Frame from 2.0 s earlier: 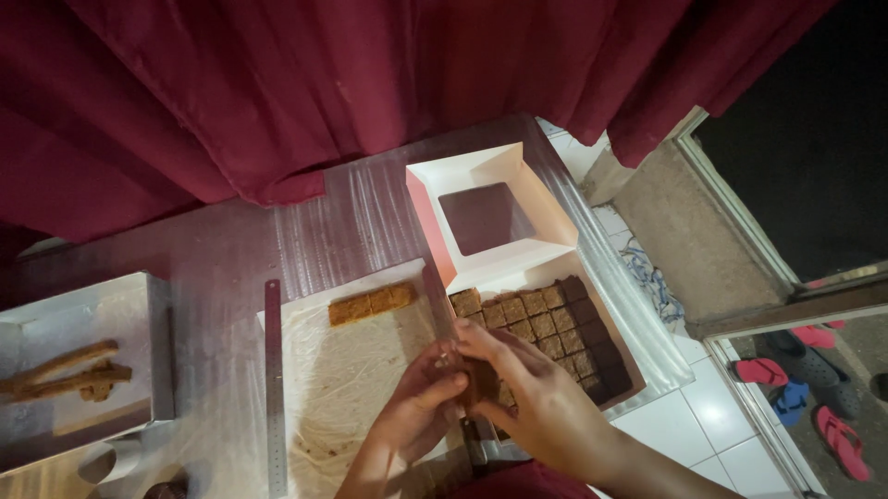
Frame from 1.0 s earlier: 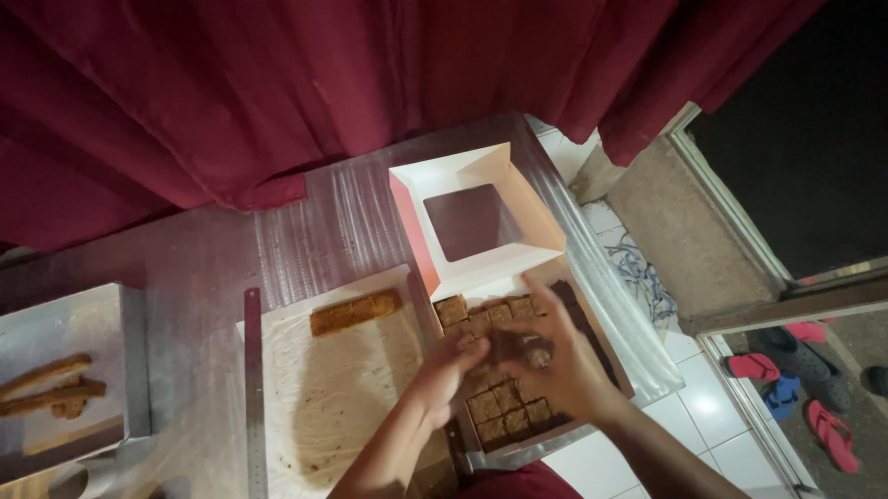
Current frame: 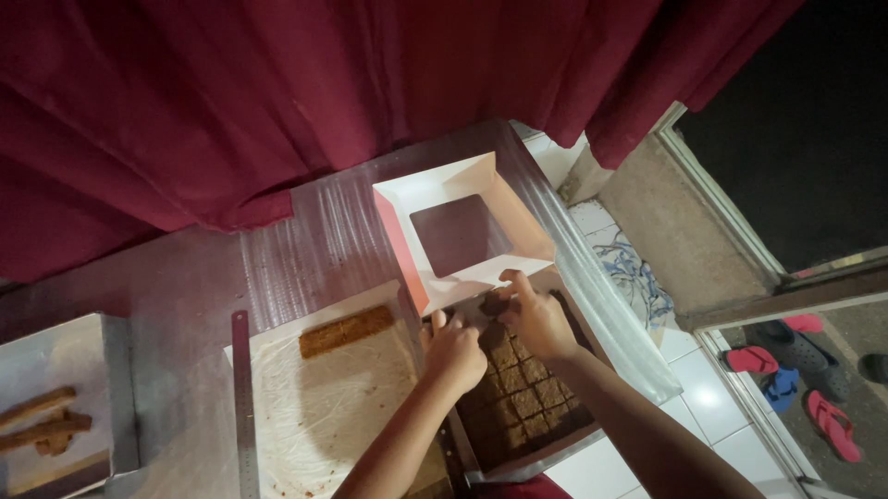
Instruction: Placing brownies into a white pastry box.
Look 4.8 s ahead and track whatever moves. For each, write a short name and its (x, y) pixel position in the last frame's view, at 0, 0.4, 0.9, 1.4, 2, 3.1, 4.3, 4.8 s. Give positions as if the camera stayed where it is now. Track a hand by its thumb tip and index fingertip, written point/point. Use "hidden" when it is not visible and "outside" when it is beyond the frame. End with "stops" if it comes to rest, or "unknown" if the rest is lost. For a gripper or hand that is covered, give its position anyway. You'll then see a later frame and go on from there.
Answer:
brownie square in brown paper liner: (495, 304) (495, 308) (490, 313) (493, 315) (494, 316) (485, 355) (498, 322) (492, 307)
left hand: (470, 353)/(475, 336) (474, 356)/(474, 343) (482, 342)/(473, 323) (480, 340)/(471, 308) (486, 342)/(486, 319) (473, 368)/(478, 325) (482, 324)/(487, 301) (461, 341)/(466, 329)
right hand: (504, 311)/(508, 277) (508, 314)/(504, 277) (503, 317)/(513, 275) (503, 320)/(516, 273) (498, 323)/(508, 270) (504, 381)/(539, 321) (493, 354)/(505, 277) (497, 323)/(496, 266)

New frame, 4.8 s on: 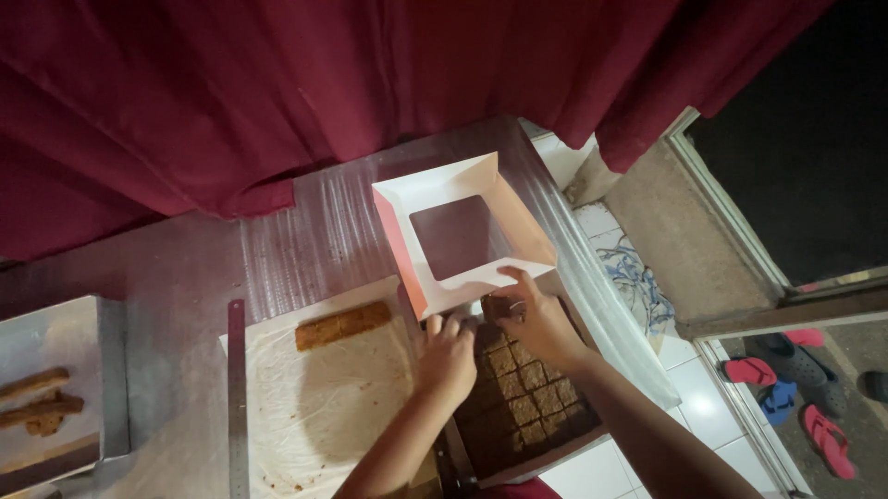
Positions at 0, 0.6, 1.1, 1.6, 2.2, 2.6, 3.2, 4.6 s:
brownie square in brown paper liner: (494, 309) (489, 311) (482, 314) (478, 315) (474, 319) (453, 317) stops
left hand: (462, 344)/(467, 331) (462, 365)/(484, 330) (466, 366)/(484, 332) (471, 365)/(485, 333) (470, 373)/(485, 338) (449, 365)/(462, 339) (274, 430)/(269, 403) outside
right hand: (500, 327)/(501, 270) (495, 322)/(494, 277) (493, 318)/(482, 287) (496, 320)/(480, 288) (491, 321)/(473, 292) (484, 309)/(486, 287) (468, 315)/(477, 304) (307, 343)/(293, 316)

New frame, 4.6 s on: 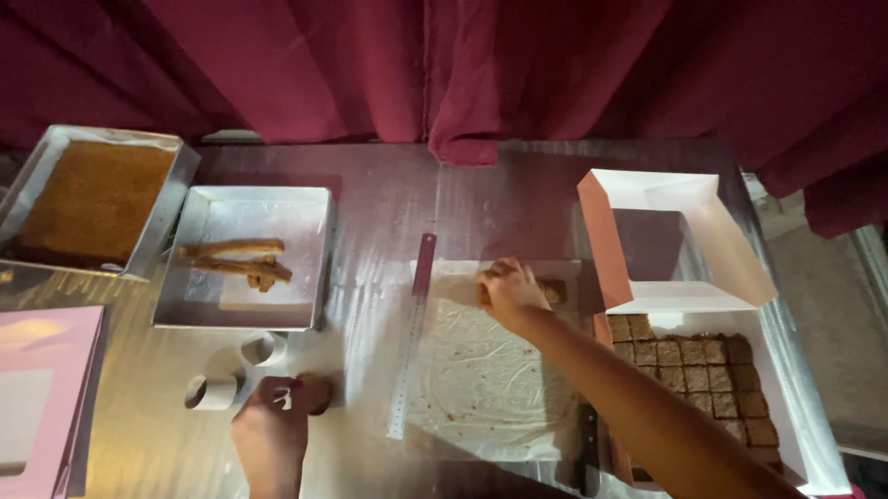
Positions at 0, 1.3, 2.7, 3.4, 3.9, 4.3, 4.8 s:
golden brownie square: (487, 294) (689, 399) (749, 360) (715, 344) (715, 348) (698, 342) (678, 341)
dark brown paper liner: (314, 394) (635, 384) (745, 367) (712, 349) (712, 351) (694, 345) (674, 344)
left hand: (296, 383)/(290, 381) (615, 365)/(627, 341) (728, 346)/(724, 338) (630, 374)/(626, 370) (671, 388)/(675, 356) (672, 396)/(685, 361) (683, 402)/(679, 360)
right hand: (491, 305)/(487, 277) (686, 428)/(713, 376) (762, 387)/(791, 340) (715, 365)/(723, 328) (713, 363)/(724, 335) (711, 354)/(713, 327) (692, 345)/(713, 327)

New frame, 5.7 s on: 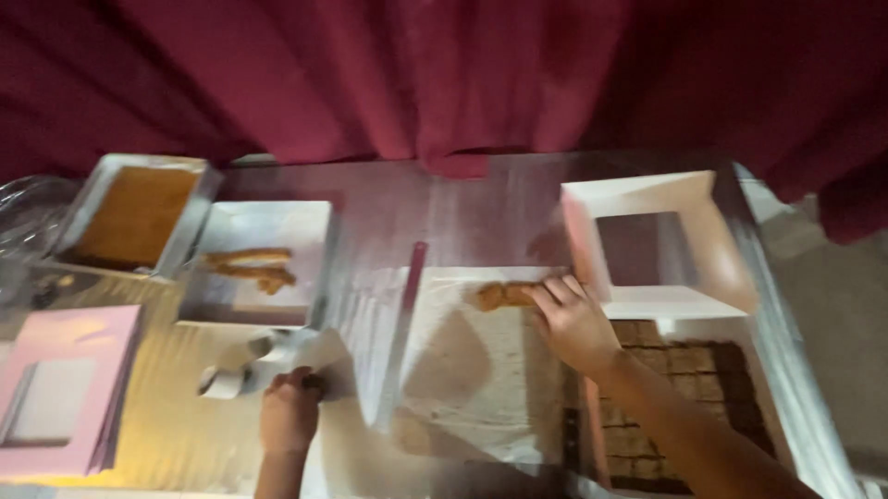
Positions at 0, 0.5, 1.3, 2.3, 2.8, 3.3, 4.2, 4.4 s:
golden brownie square: (490, 295) (488, 298) (567, 340) (705, 399) (735, 403) (734, 402) (709, 413) (701, 412)
dark brown paper liner: (314, 385) (321, 392) (535, 363) (687, 398) (689, 403) (638, 398) (689, 408) (698, 417)
left hand: (313, 389)/(310, 370) (300, 384)/(302, 374) (541, 355)/(547, 333) (664, 385)/(660, 381) (693, 392)/(690, 384) (659, 397)/(651, 381) (696, 424)/(678, 388) (696, 416)/(700, 382)
right hand: (539, 321)/(527, 293) (502, 302)/(478, 284) (563, 365)/(607, 310) (729, 428)/(746, 372) (736, 430)/(762, 371) (730, 430)/(770, 366) (728, 444)/(759, 368) (719, 474)/(771, 368)

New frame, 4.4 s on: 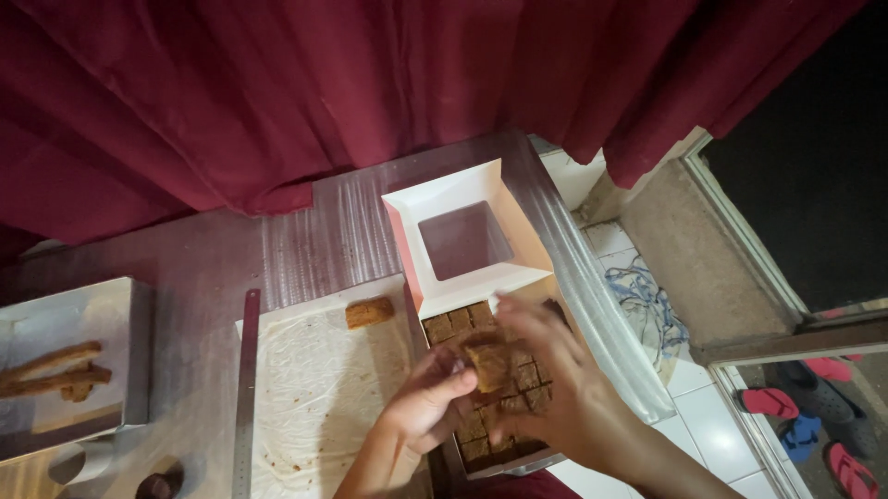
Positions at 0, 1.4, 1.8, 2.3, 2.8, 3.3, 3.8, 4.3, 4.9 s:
golden brownie square: (488, 365) (529, 291) (538, 298) (521, 306) (513, 306) (494, 308) stops
golden brownie square: (357, 315) (357, 315) (357, 315) (357, 315) (357, 315) (357, 315) (357, 315) (345, 333) (301, 416)
dark brown paper liner: (486, 370) (526, 295) (535, 303) (518, 310) (513, 311) hidden hidden hidden hidden
dark brown paper liner: hidden hidden hidden hidden hidden hidden (167, 476) (175, 473) (294, 419)
left hand: (472, 372)/(491, 336) (500, 341)/(499, 330) (514, 339)/(512, 325) (518, 362)/(517, 329) (518, 367)/(513, 367) (479, 385)/(490, 351) (171, 478)/(149, 473) (154, 475)/(158, 467) (295, 412)/(297, 381)
right hand: (492, 419)/(496, 313) (535, 305)/(536, 276) (544, 314)/(548, 287) (544, 312)/(531, 290) (525, 303)/(529, 293) (517, 311)/(515, 297) (357, 331)/(329, 304) (366, 337)/(342, 316) (310, 443)/(314, 390)

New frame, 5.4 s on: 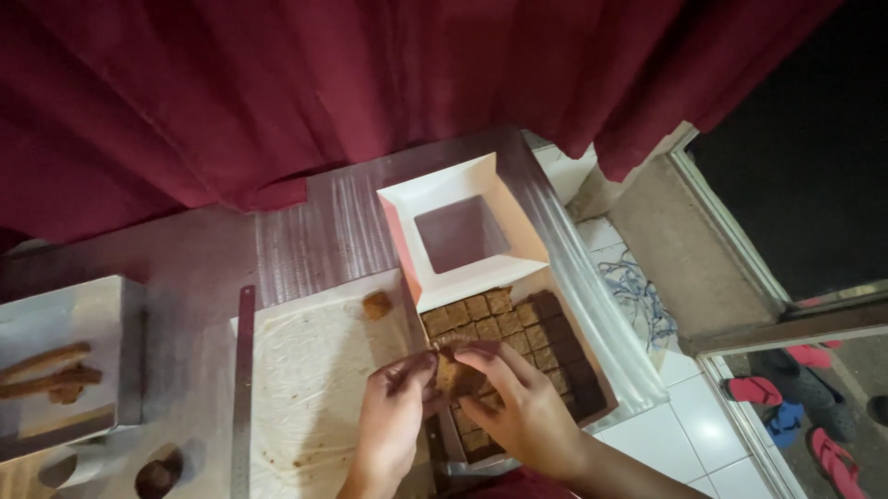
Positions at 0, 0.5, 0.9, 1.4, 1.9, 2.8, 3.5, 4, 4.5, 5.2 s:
golden brownie square: (452, 373) (490, 367) (496, 368) (519, 373) (565, 293) (526, 294) (523, 300) (524, 289) stops
golden brownie square: (376, 305) (376, 305) (376, 305) (376, 305) (376, 305) (376, 305) (376, 305) (383, 298) (390, 292) (362, 392)
dark brown paper liner: (443, 376) (481, 371) (490, 374) (516, 375) (566, 297) (526, 297) hidden hidden hidden hidden
dark brown paper liner: hidden hidden hidden hidden hidden hidden hidden (172, 475) (170, 479) (340, 403)
left hand: (428, 363)/(442, 358) (456, 361)/(467, 351) (457, 361)/(465, 360) (501, 363)/(512, 332) (531, 305)/(536, 298) (528, 341)/(533, 315) (527, 351)/(528, 315) (176, 469)/(167, 465) (154, 476)/(150, 479) (350, 398)/(343, 369)
right hand: (463, 402)/(463, 354) (501, 391)/(500, 346) (508, 390)/(508, 347) (517, 424)/(525, 316) (557, 323)/(568, 275) (543, 298)/(536, 293) (539, 309)/(521, 288) (395, 320)/(360, 298) (389, 310)/(388, 295) (355, 425)/(360, 368)

